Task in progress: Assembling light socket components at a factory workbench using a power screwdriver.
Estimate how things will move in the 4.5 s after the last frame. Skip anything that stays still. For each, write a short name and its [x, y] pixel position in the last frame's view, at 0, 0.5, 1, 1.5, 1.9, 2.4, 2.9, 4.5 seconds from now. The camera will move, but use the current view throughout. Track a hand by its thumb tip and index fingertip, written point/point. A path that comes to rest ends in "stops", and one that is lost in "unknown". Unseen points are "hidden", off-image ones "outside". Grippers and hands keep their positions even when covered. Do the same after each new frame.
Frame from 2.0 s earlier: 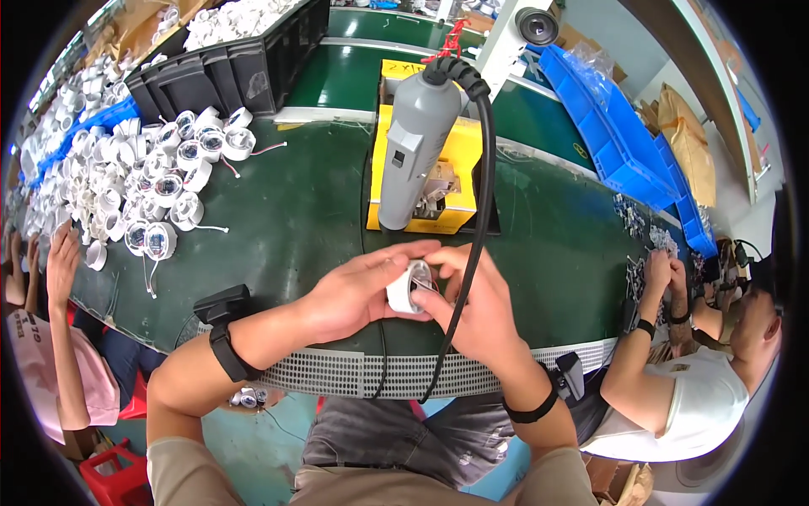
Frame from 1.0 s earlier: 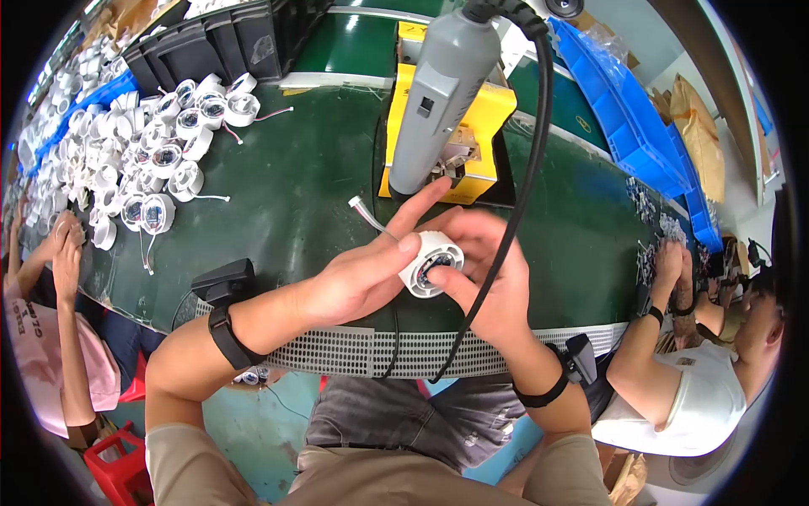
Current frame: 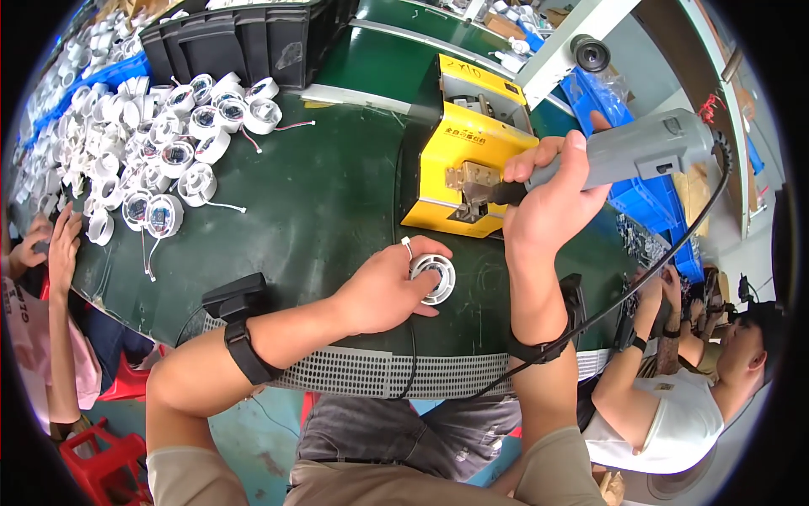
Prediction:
gray power screwdriver: [613, 154] [597, 146] [602, 146] [600, 182] [595, 217] [581, 214] [567, 211] [451, 174]
left hand: [440, 278]/[451, 262] [433, 268]/[441, 255] [431, 259]/[438, 251] unknown
right hand: [572, 134]/[591, 109] [551, 132]/[565, 116] [555, 131]/[565, 116] unknown

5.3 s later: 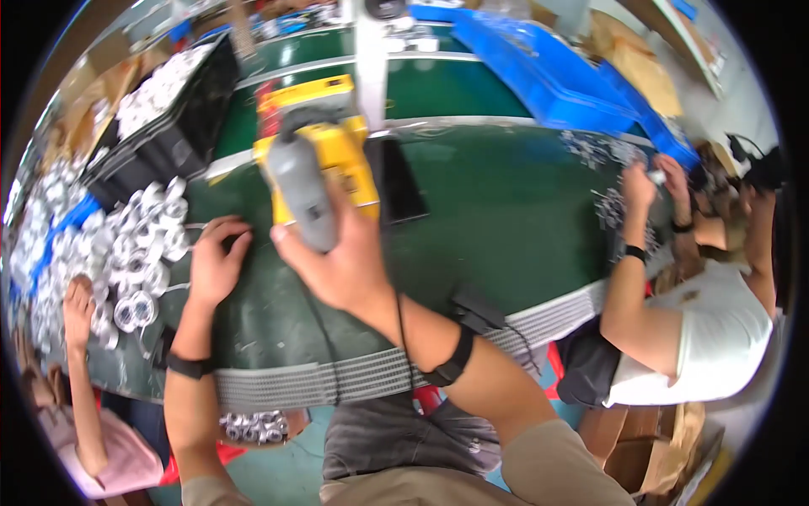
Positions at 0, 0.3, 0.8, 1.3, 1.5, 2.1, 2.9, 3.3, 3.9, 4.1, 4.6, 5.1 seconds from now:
gray power screwdriver: [303, 190] [296, 201] [309, 201] [316, 187] [283, 203] [297, 200] [287, 205] [261, 195] [224, 195] stops
white round wired socket housing: hidden hidden hidden hidden hidden hidden hidden [510, 148] [458, 198] [327, 296] [297, 290] [300, 298]
left hand: [245, 237]/[243, 230] [262, 265]/[252, 236] [286, 274]/[283, 257] [282, 261]/[280, 254] [295, 283]/[299, 269] [281, 270]/[285, 260] [280, 280]/[283, 266] [280, 274]/[283, 260] [332, 324]/[345, 307] [328, 297]/[369, 272] [319, 316]/[336, 249] [301, 263]/[341, 254]
right hand: [282, 229]/[296, 191] [271, 245]/[287, 206] [274, 248]/[300, 209] [289, 236]/[308, 210] [286, 233]/[304, 201] [298, 228]/[316, 195] [272, 249]/[293, 216] [280, 247]/[301, 182] [451, 211]/[472, 189] [345, 302]/[352, 274] [361, 272]/[359, 252] [341, 311]/[357, 312]

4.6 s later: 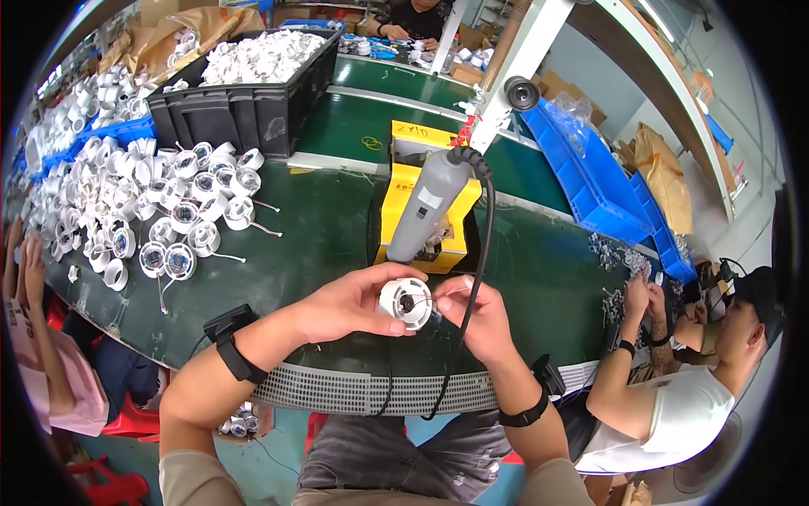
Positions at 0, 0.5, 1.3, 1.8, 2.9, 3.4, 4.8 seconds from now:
gray power screwdriver: [427, 205] [427, 205] [427, 205] [427, 205] [513, 202] [525, 180] [504, 242]
white round wired socket housing: [406, 302] [405, 309] [413, 299] [422, 307] [402, 308] stops
left hand: [405, 330]/[424, 278] [395, 280]/[422, 284] [402, 286]/[421, 276] [410, 309]/[434, 274] [401, 305]/[414, 287] [401, 301]/[411, 291] [400, 293]/[410, 289]
right hand: [441, 304]/[442, 287] [415, 331]/[424, 336] [458, 304]/[448, 295] [427, 317]/[434, 301] [485, 191]/[501, 160] [485, 170]/[491, 160] [455, 242]/[454, 218]

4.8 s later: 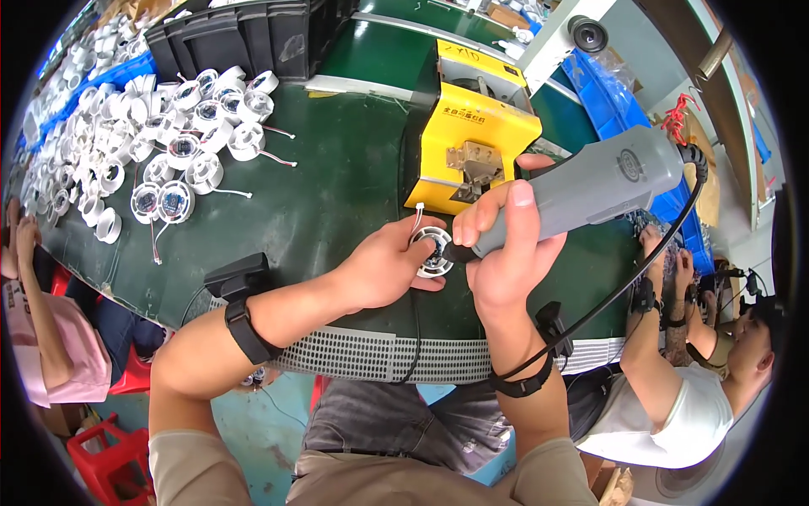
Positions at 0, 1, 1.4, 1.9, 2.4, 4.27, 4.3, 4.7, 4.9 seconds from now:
gray power screwdriver: [582, 192] [573, 207] [547, 175] [500, 130] stops
yellow screw feeder box: [475, 133] [475, 133] [475, 133] [470, 131] [455, 114] [461, 129] stops
white round wired socket housing: [431, 252] [430, 250] [269, 134] stops
white round wired socket housing: hidden hidden [588, 189] [588, 189] [588, 189] [541, 251] [539, 253] [510, 260] [442, 257]
left hand: [434, 238]/[444, 233] [434, 237]/[447, 234] [284, 137]/[252, 87] [428, 147]/[443, 86] [437, 89]/[412, 67] [357, 186]/[359, 126] [358, 196]/[357, 133] [372, 204]/[374, 174] [465, 295]/[479, 220]
right hand: [521, 184]/[516, 154] [513, 205]/[508, 166] [462, 212]/[506, 171] [416, 294]/[435, 287] [448, 290]/[460, 288] [526, 252]/[548, 230] [522, 255]/[545, 233] [489, 262]/[517, 234] [449, 240]/[462, 209]

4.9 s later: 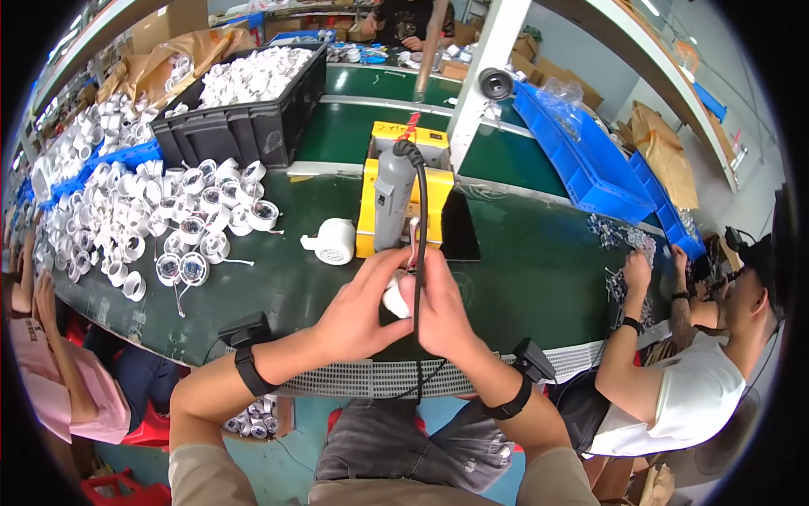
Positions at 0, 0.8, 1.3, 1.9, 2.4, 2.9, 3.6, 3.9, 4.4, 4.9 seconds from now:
gray power screwdriver: [393, 200] [393, 200] [393, 200] [393, 200] [393, 200] [393, 200] [481, 167] [472, 157] [476, 179] [481, 224]
white round wired socket housing: [398, 295] [408, 309] [405, 299] [405, 293] [409, 294] [411, 298] [402, 297] [398, 297] stops
left hand: [419, 321]/[417, 261] [412, 340]/[423, 282] [394, 277]/[420, 270] [397, 286]/[418, 273] [396, 291]/[421, 261] [408, 303]/[423, 256] [404, 292]/[407, 278] [400, 293]/[404, 281] [397, 287]/[401, 280] [395, 287]/[400, 281]
right hand: [402, 281]/[411, 256] [449, 300]/[448, 296] [431, 309]/[435, 310] [429, 302]/[434, 293] [432, 300]/[424, 285] [421, 296]/[437, 269] [456, 167]/[473, 138] [449, 153]/[457, 137] [446, 177]/[448, 164] [434, 227]/[437, 206]

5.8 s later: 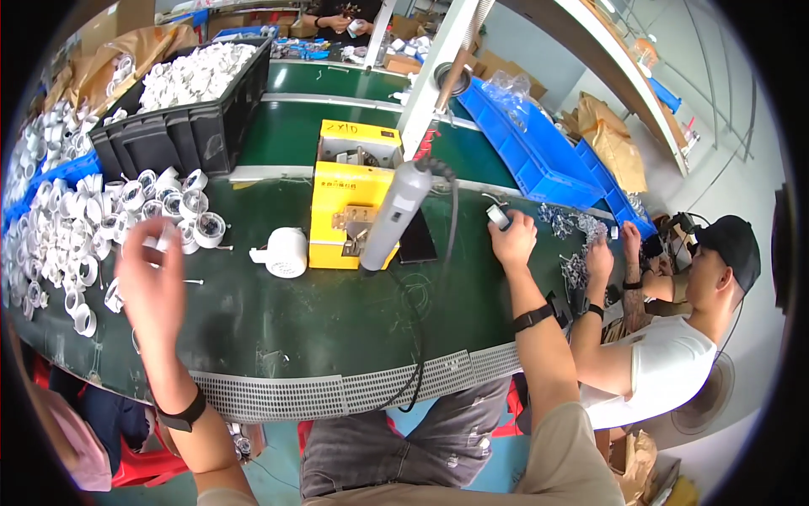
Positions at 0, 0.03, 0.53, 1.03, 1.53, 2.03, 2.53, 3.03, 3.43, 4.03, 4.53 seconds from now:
gray power screwdriver: [397, 213] [397, 213] [397, 213] [397, 213] [397, 213] [397, 213] [397, 213] [386, 190] [474, 150] [473, 182] [456, 214]
white round wired socket housing: [154, 243] [133, 255] stops
white round wired socket housing: [498, 218] [497, 217] [369, 319] [353, 308] [351, 316] [355, 302] [366, 311] [358, 317] [355, 310] [350, 302] [350, 304]
left hand: [179, 242]/[165, 232] [198, 244]/[197, 242] [361, 303]/[378, 289] [338, 284]/[365, 283] [335, 283]/[368, 287] [337, 286]/[356, 268] [356, 307]/[371, 271] [357, 311]/[358, 293] [351, 307]/[356, 292] [343, 296]/[349, 283] [343, 296]/[351, 287]
right hand: [489, 220]/[508, 211] [495, 225]/[512, 216] [367, 339]/[385, 310] [394, 300]/[386, 288] [367, 312]/[372, 307] [389, 318]/[380, 302] [376, 306]/[379, 291] [330, 235]/[356, 186] [412, 154]/[417, 137] [397, 197]/[400, 175] [383, 234]/[385, 207]

